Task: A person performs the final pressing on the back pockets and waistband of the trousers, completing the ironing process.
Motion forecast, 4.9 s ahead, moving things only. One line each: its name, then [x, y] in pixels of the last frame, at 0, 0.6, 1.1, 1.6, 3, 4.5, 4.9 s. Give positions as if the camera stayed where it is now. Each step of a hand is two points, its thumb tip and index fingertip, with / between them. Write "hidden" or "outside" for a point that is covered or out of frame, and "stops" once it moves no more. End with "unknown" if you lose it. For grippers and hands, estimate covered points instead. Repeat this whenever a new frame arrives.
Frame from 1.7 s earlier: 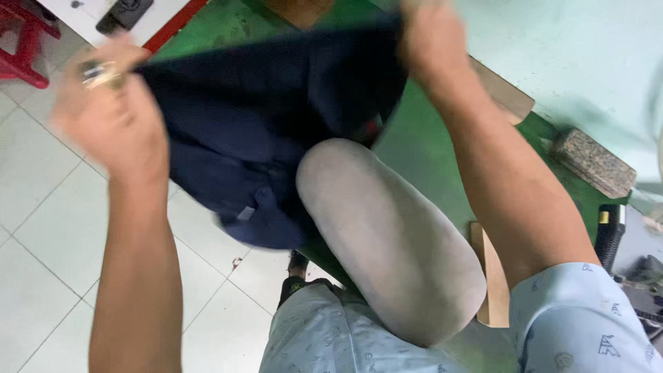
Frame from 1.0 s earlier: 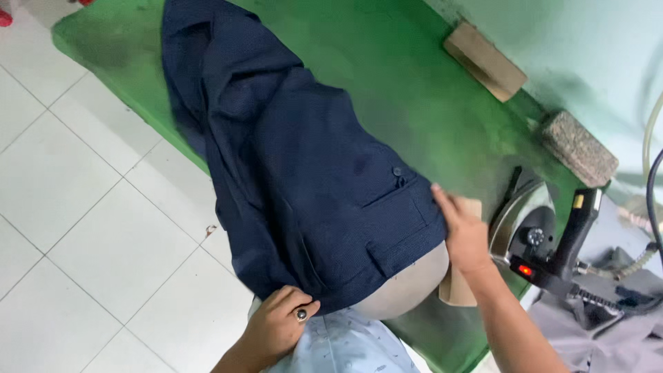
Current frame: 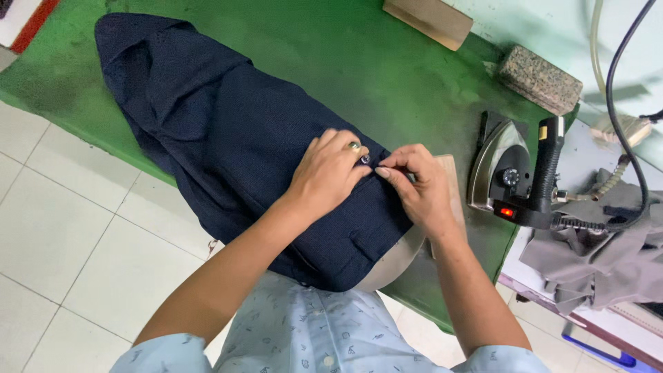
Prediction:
navy blue trousers: [254, 145] [257, 147] [213, 77] [188, 51] [251, 157] [245, 150] [245, 152]
left hand: [370, 171]/[365, 156] [363, 250]/[371, 223] [145, 48]/outside [83, 95]/[77, 65] [340, 194]/[338, 190] [338, 196]/[336, 181] [336, 193]/[334, 183]
right hand: [379, 172]/[382, 165] [426, 203]/[426, 228] [337, 49]/[336, 46] unknown

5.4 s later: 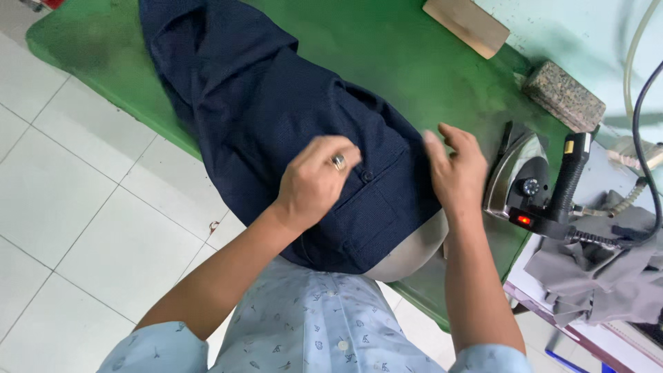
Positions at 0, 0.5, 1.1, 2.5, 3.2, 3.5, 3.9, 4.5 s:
navy blue trousers: [280, 124] [272, 125] [277, 118] [302, 134] [283, 126] stops
steam iron with black handle: [537, 186] [537, 186] [537, 186] [537, 186] [540, 187] [549, 217] [393, 198] [259, 35]
left hand: [362, 162]/[360, 165] [373, 171]/[363, 186] [358, 133]/[355, 117] [304, 90]/[297, 77] [362, 175]/[369, 128] [362, 156]/[367, 117] [330, 136]/[345, 101] [206, 97]/[205, 79]
right hand: [431, 147]/[432, 138] [403, 145]/[412, 150] [360, 185]/[395, 151] [341, 225]/[376, 177] [556, 161]/[557, 179] [586, 192]/[583, 220] [391, 210]/[429, 213] [246, 35]/[300, 54]

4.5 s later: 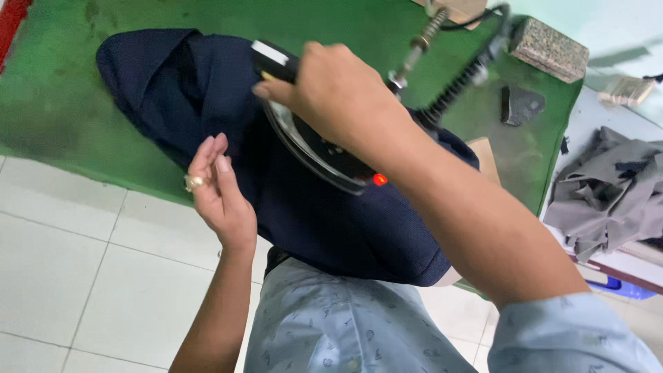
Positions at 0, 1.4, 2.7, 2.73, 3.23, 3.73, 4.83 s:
navy blue trousers: [275, 166] [275, 166] [294, 155] [291, 155] [279, 152] [224, 122] [301, 166]
steam iron with black handle: [323, 130] [536, 291] [570, 149] [570, 145] [607, 156] stops
left hand: [220, 164]/[212, 144] [413, 185]/[408, 129] [249, 145]/[237, 142] [233, 143]/[218, 142] [401, 276]/[391, 221] [193, 215]/[169, 216] [272, 116]/[269, 109]
right hand: [256, 93]/[315, 95] [510, 279]/[536, 294] [536, 118]/[555, 134] [537, 116]/[557, 135] [426, 156]/[424, 113] [408, 14]/outside [402, 227]/[410, 165]

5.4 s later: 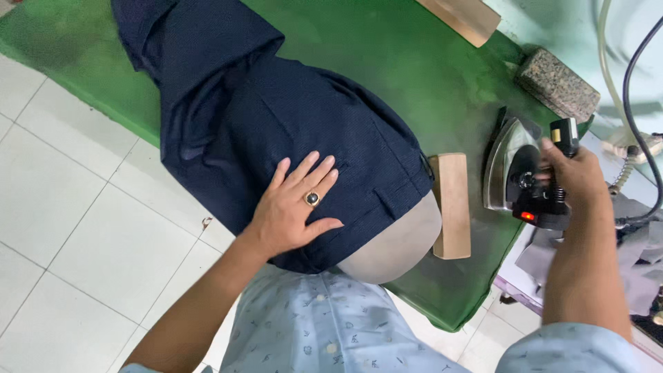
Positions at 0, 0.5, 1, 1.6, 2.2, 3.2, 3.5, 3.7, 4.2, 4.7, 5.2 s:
steam iron with black handle: [530, 176] [399, 204] [305, 146] [309, 151] [398, 200] [376, 217] [405, 233] [431, 253] [380, 160] [365, 212] [406, 222]
left hand: [341, 227]/[339, 179] [363, 289]/[362, 263] [310, 232]/[277, 187] [320, 252]/[338, 239] [310, 95]/[308, 54] [321, 257]/[317, 215] [336, 288]/[351, 272] [331, 300]/[344, 276] [266, 220]/[274, 187] [271, 98]/[263, 65] [305, 116]/[307, 71]
right hand: [539, 145]/[549, 161] [410, 196]/[443, 185] [289, 136]/[349, 137] [282, 142]/[333, 135] [396, 176]/[436, 192] [362, 230]/[407, 227] [394, 227]/[432, 232] [421, 240]/[463, 256] [348, 127]/[406, 144] [352, 224]/[390, 214] [402, 212]/[437, 221]

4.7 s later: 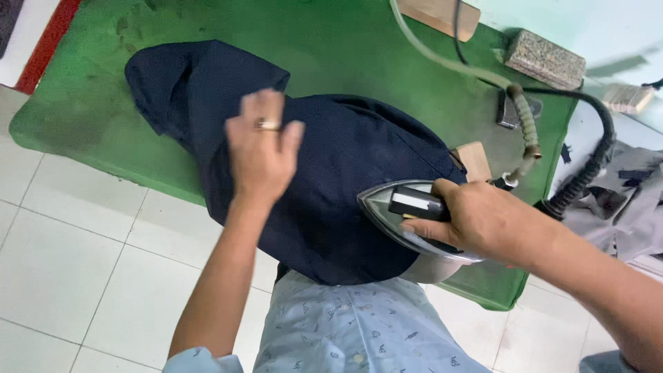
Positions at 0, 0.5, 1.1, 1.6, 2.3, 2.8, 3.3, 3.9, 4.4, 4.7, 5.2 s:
navy blue trousers: [290, 166] [290, 166] [290, 166] [296, 153] [195, 138] [144, 6] [263, 101] [310, 148] [306, 142] stops
steam iron with black handle: [420, 218] [458, 219] [563, 196] [541, 145] [537, 145] [537, 145] [537, 145] [537, 145] [537, 145] [542, 149] [461, 213]
left hand: [302, 133]/[287, 105] [336, 142]/[328, 101] [479, 238]/[480, 177] [377, 231]/[387, 203] [51, 120]/[109, 113] unknown
right hand: [410, 231]/[438, 214] [452, 209]/[483, 210] [558, 159]/[576, 188] [554, 107]/[556, 142] [340, 107]/[333, 95] outside [427, 112]/[410, 89] [472, 169]/[465, 130] [504, 150]/[540, 117] [544, 117]/[546, 130] [471, 219]/[497, 209]

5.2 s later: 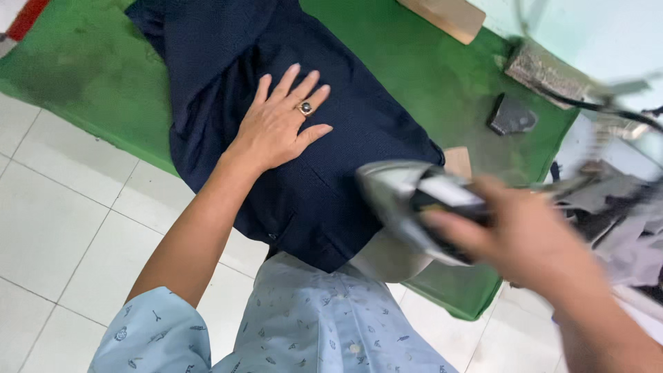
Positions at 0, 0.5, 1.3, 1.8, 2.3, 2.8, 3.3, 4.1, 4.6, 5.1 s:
navy blue trousers: [290, 124] [290, 124] [290, 124] [290, 124] [290, 124] [290, 124] [290, 124] [290, 124] [265, 114] [255, 97]
steam iron with black handle: [425, 210] [386, 193] [366, 184] [443, 238] [451, 241] [354, 246] [406, 198] [535, 161] [543, 146] [543, 146]
left hand: [330, 131]/[329, 92] [245, 104]/[246, 90] [351, 277]/[359, 265] [320, 135]/[312, 84] [318, 114]/[318, 74] [317, 104]/[323, 82] [320, 109]/[319, 81] [387, 261]/[394, 184] [175, 268]/[206, 241] [233, 225]/[233, 190]
right hand: [436, 219]/[467, 213] [378, 199]/[418, 203] [342, 190]/[384, 184] [440, 229]/[464, 240] [449, 233]/[471, 239] [305, 300]/[344, 281] [394, 188]/[427, 198] [553, 122]/[552, 156] [441, 170]/[447, 128] [367, 130]/[356, 126]

